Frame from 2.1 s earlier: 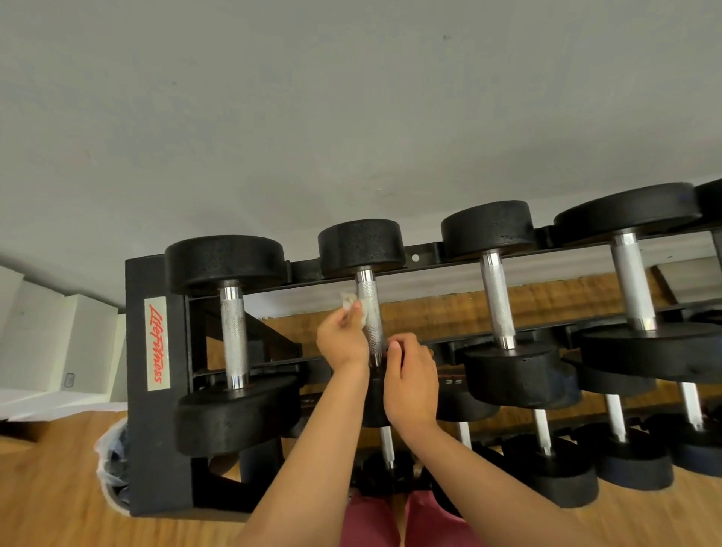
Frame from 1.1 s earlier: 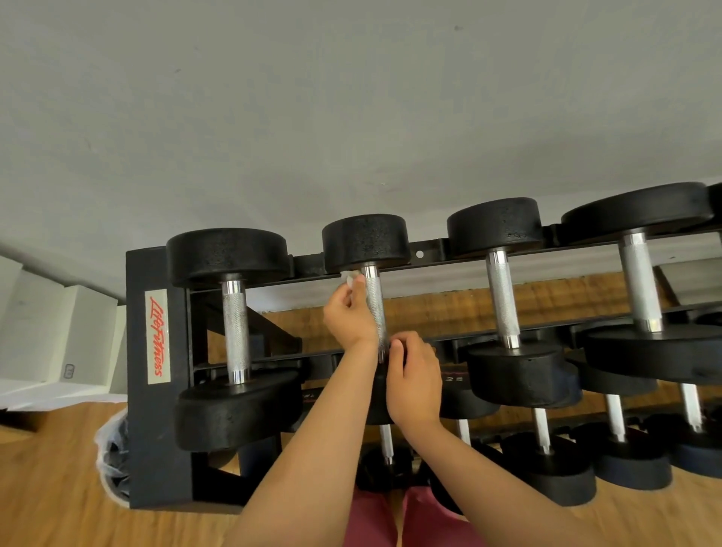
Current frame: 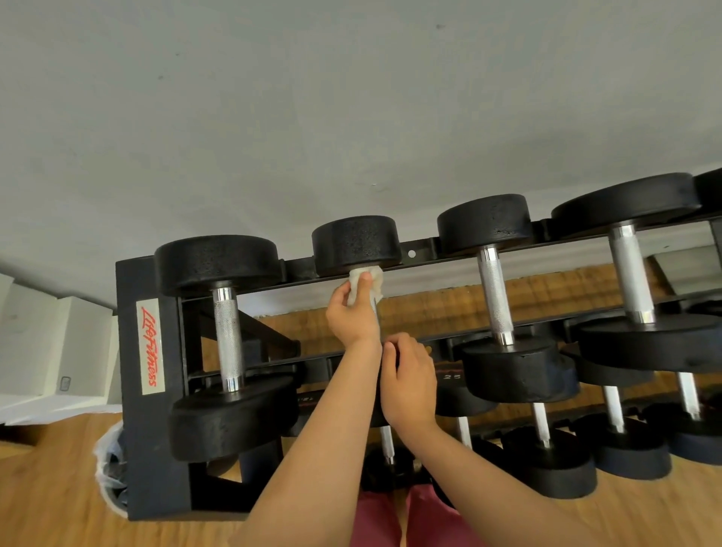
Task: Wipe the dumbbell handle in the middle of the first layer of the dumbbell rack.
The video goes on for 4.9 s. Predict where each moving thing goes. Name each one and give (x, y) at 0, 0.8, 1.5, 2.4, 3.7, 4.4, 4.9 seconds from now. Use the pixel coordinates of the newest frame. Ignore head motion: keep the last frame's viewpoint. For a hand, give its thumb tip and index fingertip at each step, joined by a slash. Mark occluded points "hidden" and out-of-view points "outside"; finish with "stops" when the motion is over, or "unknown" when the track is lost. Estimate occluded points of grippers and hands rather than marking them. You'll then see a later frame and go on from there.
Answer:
white cleaning wipe: (367, 282) (356, 303) (363, 345) (381, 371) (518, 367) (524, 365) (519, 354)
left hand: (363, 274)/(359, 278) (366, 307)/(365, 326) (375, 357)/(368, 363) (384, 376)/(392, 375) (533, 383)/(536, 370) (529, 398)/(551, 358) (558, 383)/(549, 344)
right hand: (388, 343)/(380, 349) (388, 344)/(377, 351) (389, 343)/(381, 350) (444, 411)/(443, 393) (572, 379)/(566, 351) (579, 373)/(564, 348) (586, 367)/(562, 348)

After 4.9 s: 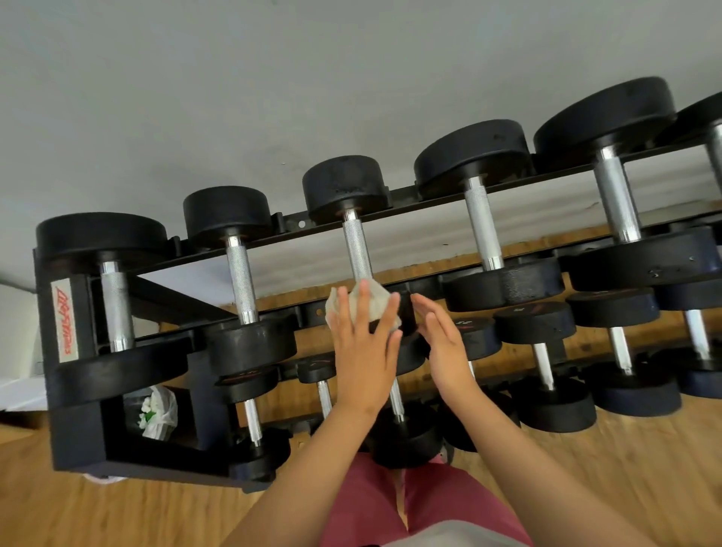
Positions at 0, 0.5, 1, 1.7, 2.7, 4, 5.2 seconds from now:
white cleaning wipe: (362, 305) (357, 320) (304, 230) (354, 158) (340, 257) (344, 232) (350, 239)
left hand: (395, 329)/(392, 294) (349, 368)/(374, 324) (311, 249)/(290, 209) (393, 196)/(385, 165) (331, 257)/(333, 236) (338, 220)/(350, 229) (350, 232)/(358, 248)
right hand: (426, 313)/(411, 298) (413, 302)/(403, 289) (381, 285)/(373, 285) (382, 285)/(371, 292) (381, 286)/(370, 294) (382, 287)/(373, 299) (382, 286)/(373, 299)

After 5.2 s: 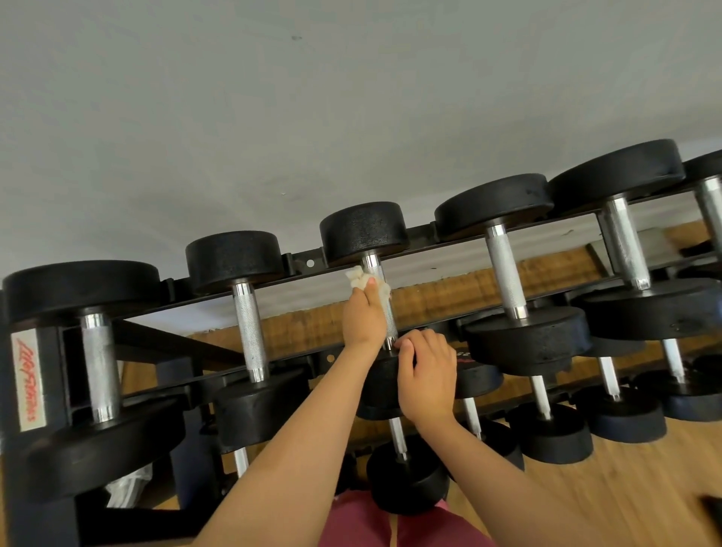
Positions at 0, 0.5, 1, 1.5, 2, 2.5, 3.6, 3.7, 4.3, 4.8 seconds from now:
white cleaning wipe: (368, 283) (370, 288) (375, 293) (376, 308) (367, 316) (367, 318) (379, 331) (381, 331) (377, 326) (367, 289)
left hand: (370, 277)/(375, 290) (370, 277)/(373, 294) (388, 291)/(381, 304) (381, 307)/(380, 321) (374, 320)/(374, 333) (375, 323)/(374, 333) (388, 345)/(380, 332) (392, 346)/(383, 331) (383, 328)/(379, 319) (372, 290)/(374, 290)

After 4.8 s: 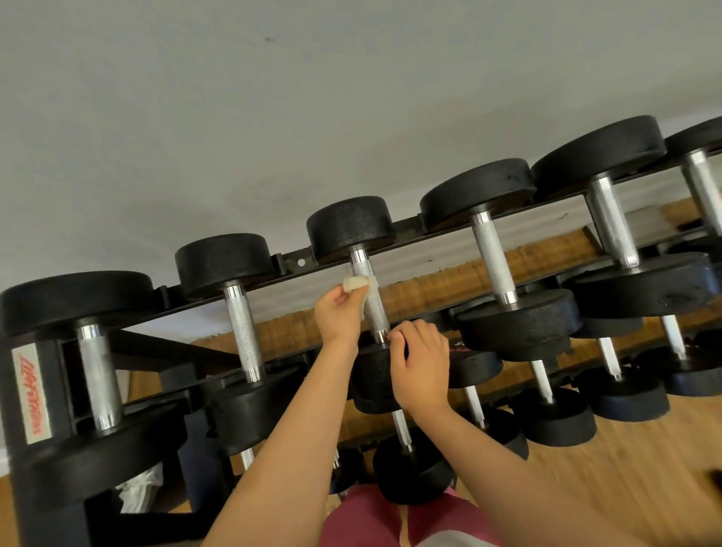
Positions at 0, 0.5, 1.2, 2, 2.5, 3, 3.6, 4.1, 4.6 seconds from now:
white cleaning wipe: (357, 284) (354, 262) (373, 314) (370, 288) (353, 299) (371, 360) (435, 284) (380, 270) (366, 259)
left hand: (362, 285)/(364, 285) (355, 260)/(354, 261) (381, 322)/(371, 309) (374, 280)/(366, 277) (362, 295)/(360, 291) (381, 368)/(378, 342) (361, 316)/(366, 313) (373, 314)/(371, 311) (371, 318)/(370, 312)
right hand: (400, 331)/(390, 342) (402, 332)/(391, 343) (401, 331)/(391, 341) (400, 332)/(390, 341) (400, 331)/(391, 337) (387, 340)/(388, 320) (436, 278)/(439, 278) (381, 257)/(373, 259) (364, 263)/(365, 254)

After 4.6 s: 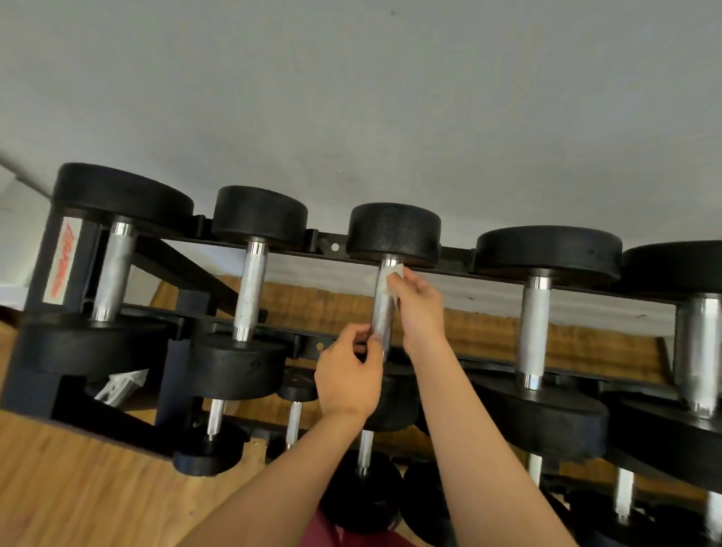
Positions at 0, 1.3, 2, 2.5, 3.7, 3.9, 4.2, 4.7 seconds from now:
white cleaning wipe: (396, 272) (391, 288) (386, 285) (404, 296) (378, 292) (384, 302) (374, 299) (385, 302)
right hand: (392, 275)/(397, 266) (396, 284)/(392, 283) (391, 286)/(390, 284) (402, 288)/(400, 292) (387, 281)/(378, 279) (395, 292)/(386, 292) (383, 286)/(377, 287) (390, 295)/(389, 291)

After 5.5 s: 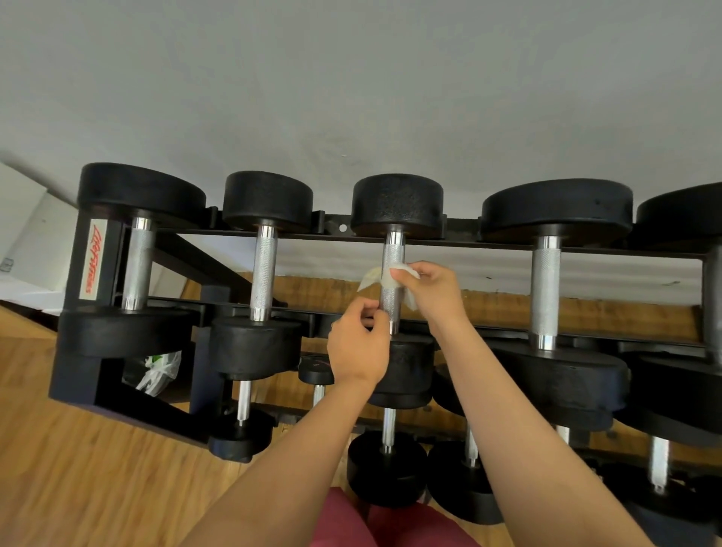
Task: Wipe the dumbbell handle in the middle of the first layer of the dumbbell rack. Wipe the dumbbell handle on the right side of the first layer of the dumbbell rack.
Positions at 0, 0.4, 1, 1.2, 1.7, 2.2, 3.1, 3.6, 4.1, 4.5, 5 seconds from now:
white cleaning wipe: (389, 279) (420, 296) (409, 298) (404, 297) (402, 306) (416, 312) (398, 318) (402, 317) (404, 316) (491, 349) (711, 388)
left hand: (378, 309)/(384, 305) (378, 309)/(384, 307) (368, 296)/(383, 315) (365, 292)/(381, 312) (366, 309)/(380, 317) (365, 310)/(377, 320) (366, 310)/(377, 319) (367, 309)/(379, 319) (371, 306)/(377, 321) (369, 304)/(374, 311) (520, 346)/(533, 335)
right hand: (395, 268)/(395, 270) (422, 293)/(416, 288) (396, 294)/(396, 298) (393, 291)/(394, 297) (397, 291)/(399, 292) (405, 302)/(409, 298) (382, 330)/(393, 318) (385, 325)/(399, 318) (398, 317)/(403, 319) (496, 356)/(494, 353) outside

